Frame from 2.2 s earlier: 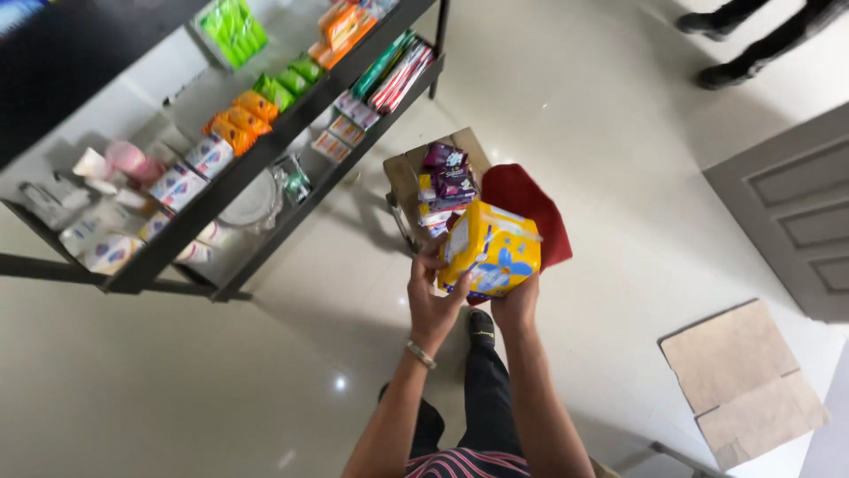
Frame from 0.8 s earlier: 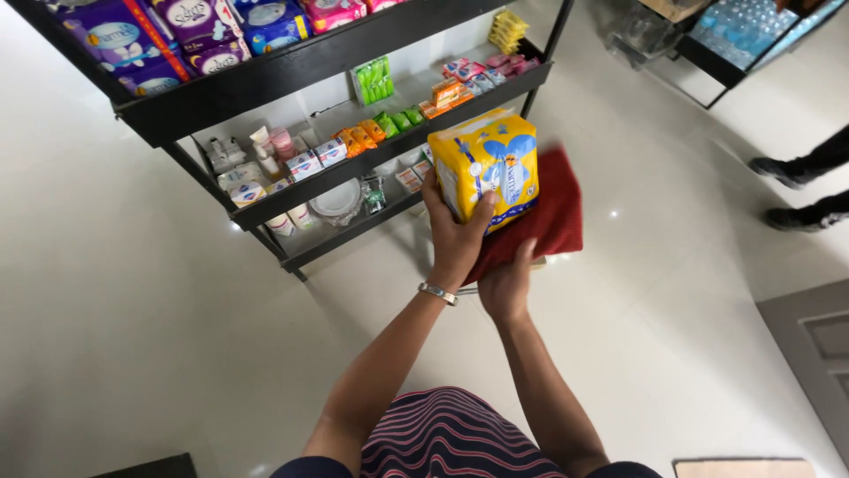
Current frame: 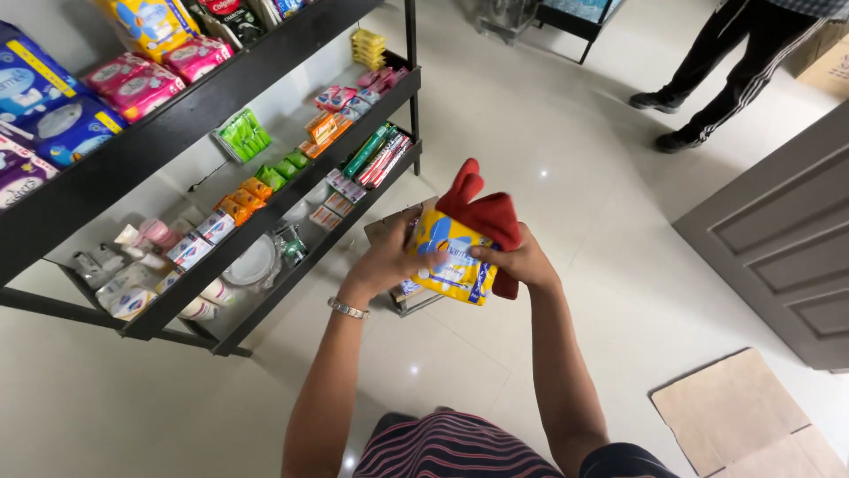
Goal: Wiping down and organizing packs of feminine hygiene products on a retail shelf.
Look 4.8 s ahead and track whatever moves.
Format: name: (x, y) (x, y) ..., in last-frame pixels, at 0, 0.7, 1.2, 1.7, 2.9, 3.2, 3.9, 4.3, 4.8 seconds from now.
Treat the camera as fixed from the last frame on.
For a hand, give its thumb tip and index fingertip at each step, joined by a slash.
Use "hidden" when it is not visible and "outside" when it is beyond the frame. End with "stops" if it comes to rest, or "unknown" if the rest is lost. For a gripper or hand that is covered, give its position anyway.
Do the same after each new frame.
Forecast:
red cloth: (486, 216) (389, 178) (345, 174) (270, 87) (226, 66) (224, 71) (273, 145) (391, 212) (478, 229)
yellow Charmee pad pack: (454, 256) (346, 184) (316, 165) (221, 118) (115, 46) (117, 45) (112, 65) stops
left hand: (437, 245)/(415, 207) (335, 183)/(294, 153) (302, 158)/(259, 132) (217, 122)/(163, 94) (94, 49)/(72, 22) (93, 46)/(72, 22) (260, 123)/(255, 121) (390, 181)/(373, 160) (423, 235)/(404, 236)
right hand: (474, 250)/(477, 230) (369, 187)/(371, 186) (332, 160)/(336, 161) (276, 76)/(239, 42) (166, 29)/outside (164, 32)/outside (274, 103)/(278, 88) (417, 194)/(411, 199) (482, 220)/(478, 230)

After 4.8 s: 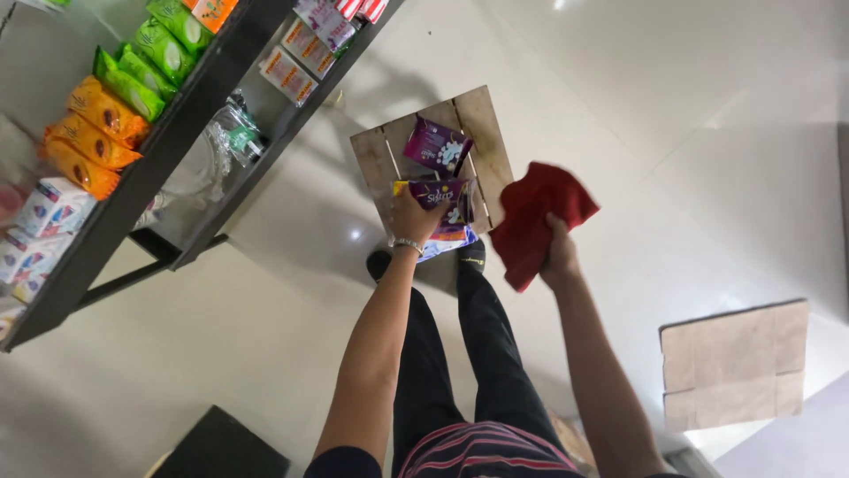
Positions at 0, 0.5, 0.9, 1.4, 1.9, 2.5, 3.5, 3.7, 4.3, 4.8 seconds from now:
red cloth: (537, 216) (526, 205) (430, 302) outside outside outside outside outside outside outside
purple Sisters pad pack: (438, 202) (480, 206) (445, 378) outside outside outside outside outside outside outside
left hand: (443, 197)/(411, 186) (498, 227)/(468, 199) (453, 391)/(441, 342) outside outside outside outside outside outside outside
right hand: (550, 213)/(536, 208) (507, 243)/(497, 235) (463, 354)/(456, 311) outside outside outside outside outside outside outside

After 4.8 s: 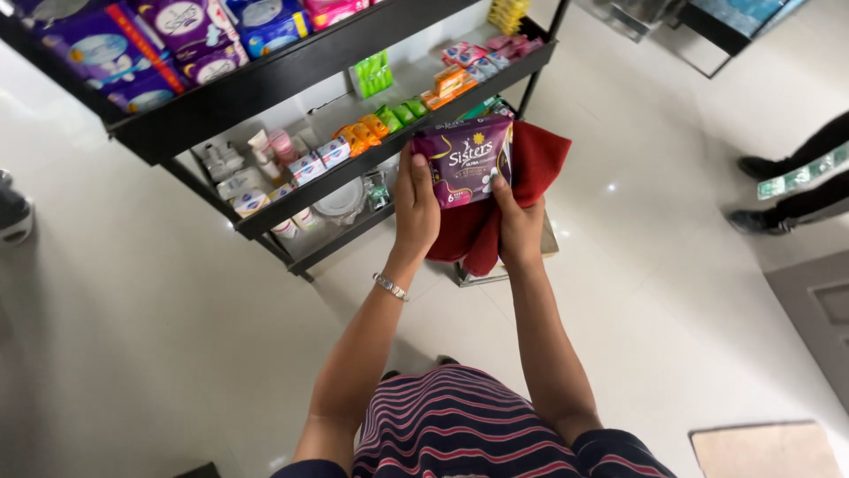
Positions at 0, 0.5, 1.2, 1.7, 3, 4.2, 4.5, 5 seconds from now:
red cloth: (520, 179) (498, 177) (434, 129) (393, 82) (324, 50) (482, 201) (548, 206) (567, 219)
purple Sisters pad pack: (466, 162) (452, 145) (383, 116) (338, 52) outside hidden hidden hidden
left hand: (419, 157)/(424, 134) (401, 124)/(418, 144) (338, 107)/(344, 117) (337, 63)/(296, 18) outside (488, 173)/(486, 163) (504, 206)/(497, 195) (523, 224)/(509, 196)
right hand: (500, 178)/(505, 159) (502, 160)/(501, 150) (428, 117)/(434, 110) (377, 54)/(377, 49) (295, 6)/outside (495, 199)/(488, 202) (565, 207)/(555, 208) (578, 220)/(572, 224)

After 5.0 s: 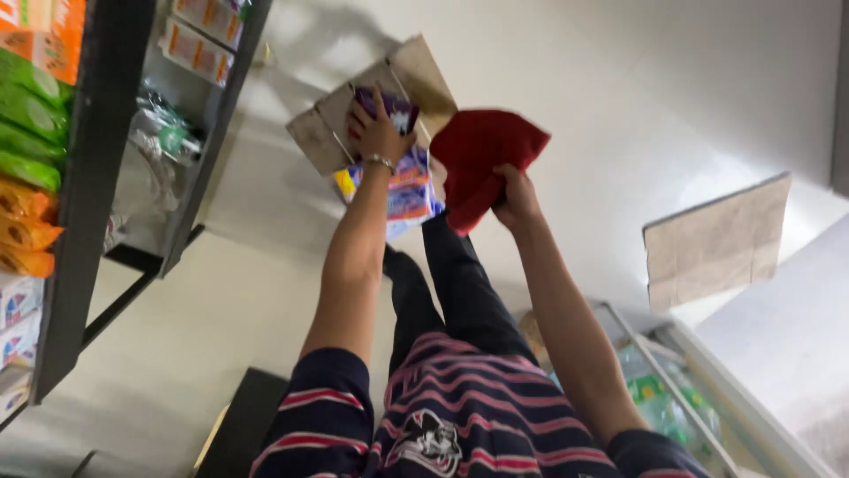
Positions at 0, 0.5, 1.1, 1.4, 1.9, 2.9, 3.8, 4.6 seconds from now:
red cloth: (480, 157) (500, 111) (622, 340) outside outside outside (787, 475) outside
purple Sisters pad pack: (386, 112) (460, 143) outside outside outside outside outside hidden
left hand: (415, 139)/(374, 93) (468, 174)/(432, 89) outside (530, 415)/(524, 360) outside/(746, 428) outside outside unknown
right hand: (497, 167)/(490, 157) (509, 143)/(485, 128) (620, 408)/(534, 359) outside outside outside outside/(701, 444) outside

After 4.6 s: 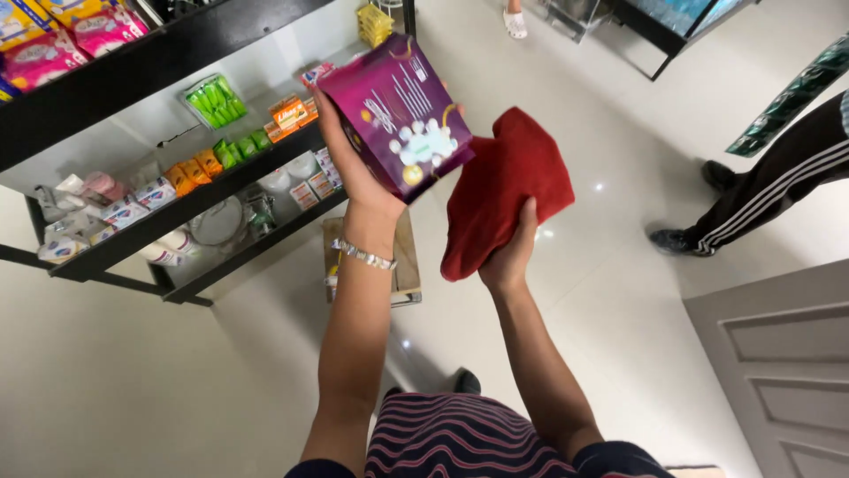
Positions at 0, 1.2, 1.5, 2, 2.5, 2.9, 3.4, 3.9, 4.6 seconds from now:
red cloth: (507, 190) (444, 202) (462, 227) (487, 185) (444, 176) (277, 253) (271, 255) (177, 227) (133, 209)
purple Sisters pad pack: (395, 117) (419, 224) (414, 201) (444, 199) (384, 223) (263, 310) (160, 204) (85, 161) (115, 236)
left hand: (311, 95)/(389, 59) (444, 242)/(386, 196) (433, 226)/(362, 185) (458, 223)/(401, 177) (407, 243)/(367, 188) (296, 303)/(301, 246) (209, 217)/(160, 193) (97, 187)/(66, 172) (112, 254)/(107, 224)
right hand: (534, 198)/(497, 167) (462, 244)/(426, 231) (456, 255)/(433, 240) (467, 209)/(462, 195) (428, 186)/(432, 172) (295, 278)/(276, 251) (283, 215)/(264, 210) (163, 182)/(165, 176) (149, 200)/(140, 191)

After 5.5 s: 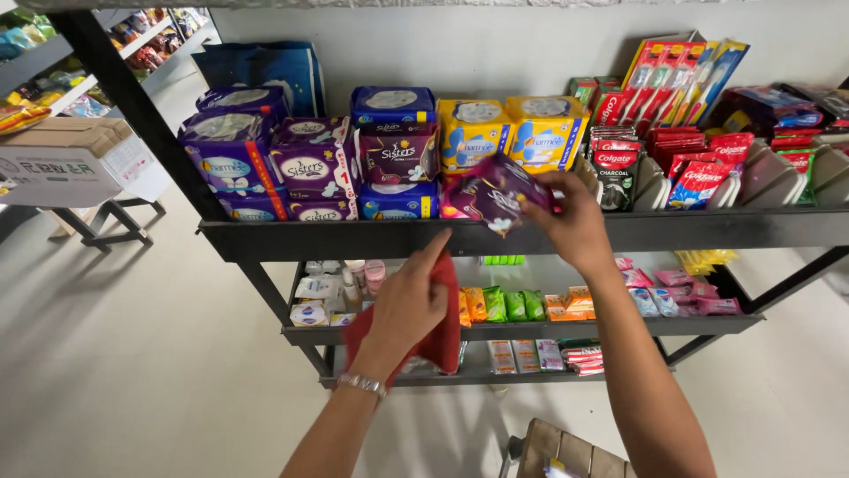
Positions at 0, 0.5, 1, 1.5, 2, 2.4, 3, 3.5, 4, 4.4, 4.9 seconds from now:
red cloth: (431, 325) (441, 264) (429, 288) outside outside outside outside outside outside outside outside
purple Sisters pad pack: (501, 194) (480, 157) (480, 161) hidden hidden hidden hidden hidden hidden hidden hidden
left hand: (434, 280)/(444, 232) (464, 222)/(481, 185) (487, 265)/(510, 212) outside/(696, 463) outside outside/(596, 471) outside outside outside outside outside
right hand: (525, 205)/(538, 181) (499, 177)/(525, 131) (492, 275)/(524, 223) outside outside outside outside outside outside outside outside

